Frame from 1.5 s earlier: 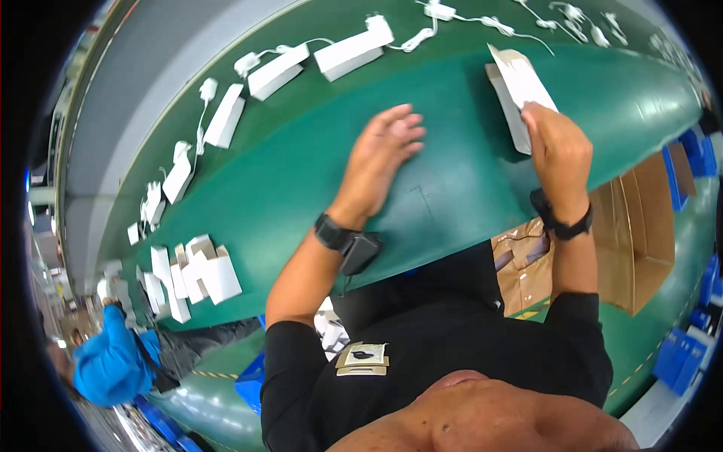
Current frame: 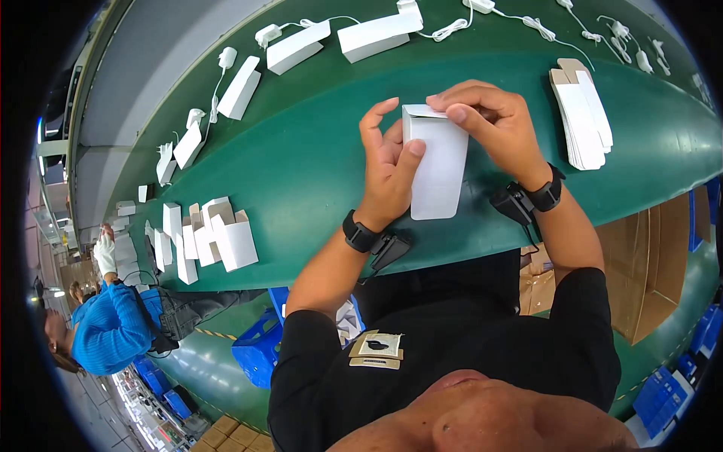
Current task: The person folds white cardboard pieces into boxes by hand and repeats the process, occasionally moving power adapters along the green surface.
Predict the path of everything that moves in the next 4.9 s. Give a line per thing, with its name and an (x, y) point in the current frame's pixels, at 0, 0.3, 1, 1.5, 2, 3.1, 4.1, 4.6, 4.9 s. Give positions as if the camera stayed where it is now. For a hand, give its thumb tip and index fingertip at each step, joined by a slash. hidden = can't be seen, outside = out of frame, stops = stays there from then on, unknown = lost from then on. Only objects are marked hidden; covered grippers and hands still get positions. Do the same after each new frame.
white cardboard box: (436, 162) (434, 158) (447, 159) (428, 158) (400, 64) (279, 71) stops
white cardboard box: (581, 113) (581, 113) (581, 113) (581, 113) (584, 101) (345, 160) (309, 193) (298, 202) (303, 207)
left hand: (419, 140)/(392, 99) (428, 140)/(395, 93) (446, 140)/(431, 93) (426, 125)/(420, 92) (371, 45)/(368, 44) (294, 156)/(348, 122) (280, 172)/(276, 149) (272, 195)/(262, 164) (272, 200)/(269, 171)
right hand: (454, 117)/(440, 106) (454, 110)/(441, 103) (474, 110)/(462, 100) (476, 123)/(449, 96) (574, 116)/(578, 74) (385, 194)/(388, 173) (290, 161)/(282, 147) (282, 175)/(276, 169) (286, 180)/(282, 175)

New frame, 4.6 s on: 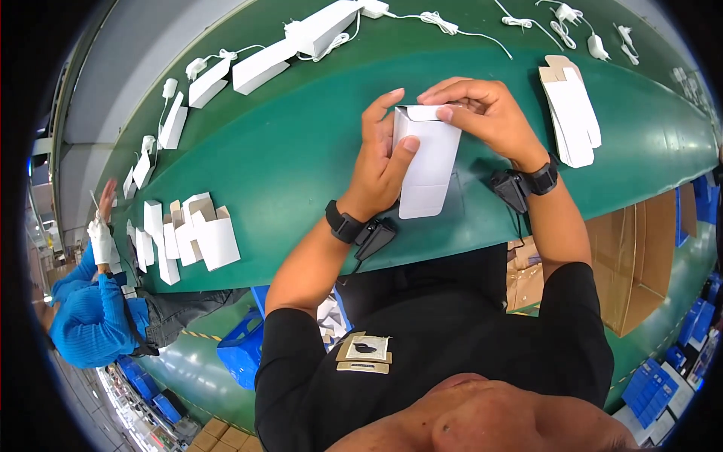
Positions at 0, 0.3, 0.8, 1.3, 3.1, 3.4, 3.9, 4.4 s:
white cardboard box: (427, 160) (435, 169) (421, 168) (403, 19) stops
white cardboard box: (569, 112) (569, 112) (569, 112) (580, 112) (491, 163) (485, 142) (482, 152) (487, 148)
left hand: (417, 140)/(399, 92) (422, 147)/(416, 104) (395, 118)/(401, 100) (349, 37)/(359, 35) (491, 147)/(481, 105) (503, 116)/(490, 78) (515, 115)/(478, 71) (534, 127)/(515, 78)
right hand: (443, 112)/(430, 103) (449, 121)/(439, 114) (456, 144)/(432, 103) (600, 186)/(604, 131) (525, 157)/(502, 129) (520, 91)/(505, 82) (549, 111)/(546, 87) (548, 100)/(537, 89)

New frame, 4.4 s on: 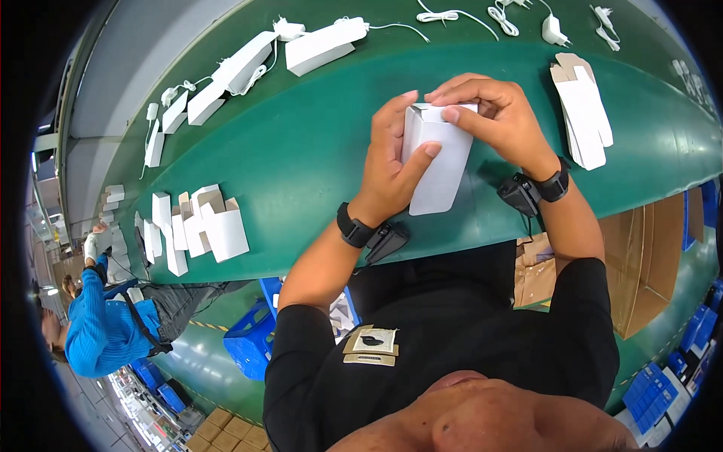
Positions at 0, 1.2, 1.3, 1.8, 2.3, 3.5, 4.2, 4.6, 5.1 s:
white cardboard box: (437, 158) (262, 73) stops
white cardboard box: (582, 111) (616, 97) (624, 73) (546, 156) (489, 118) (438, 157) (397, 78) (415, 124) (254, 115)
white cardboard box: hidden hidden hidden (584, 102) (584, 102) (584, 102) (584, 102) (584, 102) (578, 142)
left hand: (437, 147)/(413, 97) (469, 29)/(455, 12) (524, 56)/(519, 48) (537, 143)/(537, 104) (500, 95)/(445, 38) (435, 139)/(423, 91) (374, 33)/(372, 7) (392, 65)/(388, 34) (341, 95)/(330, 71)
right hand: (453, 115)/(438, 105) (612, 143)/(606, 122) (613, 122)/(610, 103) (616, 138)/(602, 106) (526, 84)/(514, 48) (461, 111)/(447, 102) (549, 110)/(547, 62) (501, 110)/(506, 45) (578, 229)/(583, 193)

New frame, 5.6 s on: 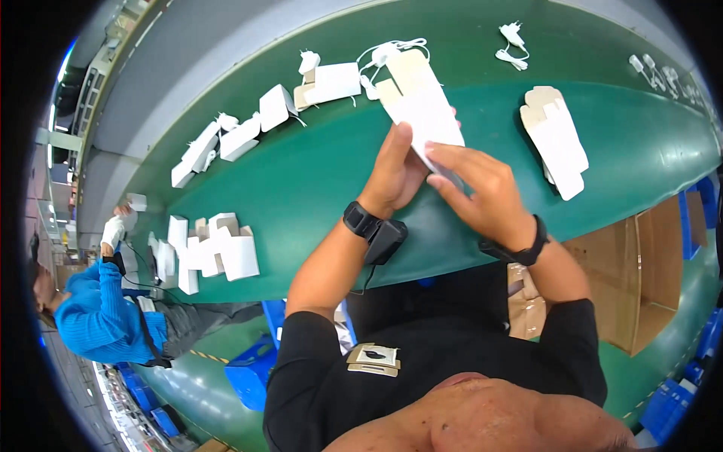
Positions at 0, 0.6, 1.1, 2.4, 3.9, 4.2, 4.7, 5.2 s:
white cardboard box: (424, 113) (428, 153) (436, 170) (390, 68) (316, 94) stops
white cardboard box: (556, 141) (556, 141) (556, 141) (562, 112) (401, 156) (384, 193) (402, 182) (425, 177)
left hand: (408, 120)/(437, 104) (417, 131)/(400, 99) (425, 145)/(401, 111) (444, 59)/(444, 35) (386, 152)/(382, 110) (367, 166)/(366, 130) (388, 168)/(365, 126) (411, 159)/(405, 122)
right hand: (450, 165)/(446, 140) (451, 122)/(444, 102) (453, 127)/(443, 118) (558, 146)/(568, 124) (430, 147)/(433, 128) (404, 159)/(396, 145) (408, 144)/(401, 136) (434, 137)/(428, 134)

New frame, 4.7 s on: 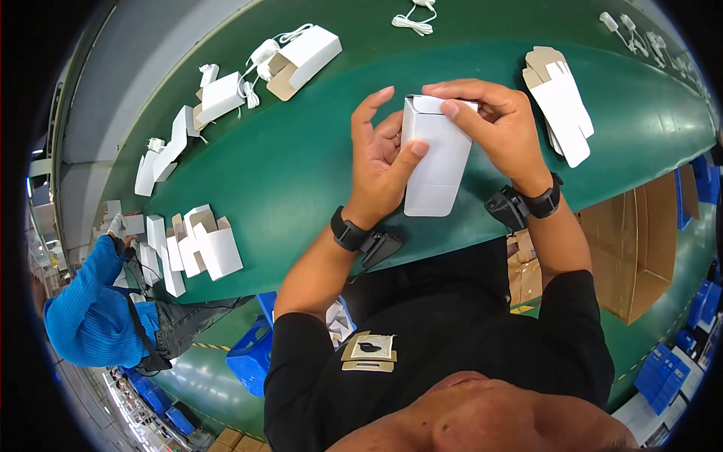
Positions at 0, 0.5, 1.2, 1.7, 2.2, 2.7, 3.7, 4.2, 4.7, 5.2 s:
white cardboard box: (436, 156) (464, 145) (446, 30) (389, 22) (267, 76) stops
white cardboard box: (559, 105) (559, 105) (559, 105) (584, 106) (526, 73) (470, 132) (480, 142) (477, 148) (430, 51) (349, 53)
white cardboard box: hidden hidden hidden hidden (597, 92) (597, 92) (597, 92) (597, 92) (591, 157) (436, 126)
left hand: (422, 140)/(386, 87) (447, 127)/(435, 82) (420, 49)/(410, 24) (425, 45)/(421, 20) (584, 104)/(556, 61) (527, 93)/(516, 71) (527, 103)/(501, 63) (523, 94)/(516, 69) (441, 122)/(435, 105) (387, 225)/(361, 147)
right hand: (449, 110)/(437, 100) (474, 101)/(464, 97) (561, 94)/(570, 59) (592, 127)/(595, 125) (596, 113)/(599, 95) (548, 107)/(537, 86) (541, 85)/(534, 80) (545, 89)/(535, 79) (585, 194)/(600, 171) (442, 226)/(445, 193)

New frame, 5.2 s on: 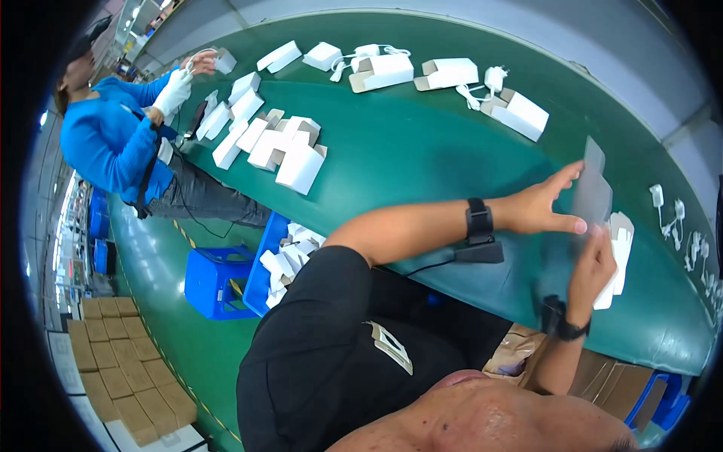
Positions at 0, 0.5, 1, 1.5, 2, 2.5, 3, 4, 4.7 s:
white cardboard box: (591, 198) (535, 194) (553, 206) (578, 211) (563, 228) (529, 267) (316, 278) hidden hidden
white cardboard box: hidden (623, 261) (623, 261) (623, 261) (623, 261) (623, 261) (627, 268) (527, 232) (510, 280)
left hand: (575, 216)/(583, 174) (556, 176)/(564, 166) (569, 176)/(568, 161) (598, 194)/(599, 167) (584, 205)/(590, 190) (528, 252)/(533, 234) (316, 259)/(308, 254) (567, 253)/(581, 230) (544, 270)/(547, 239)
right hand: (595, 237)/(597, 225) (570, 190)/(568, 176) (588, 187)/(591, 171) (610, 191)/(606, 185) (599, 211)/(593, 204) (553, 255)/(551, 232) (605, 296)/(619, 287) (592, 269)/(599, 255) (572, 276)/(564, 269)

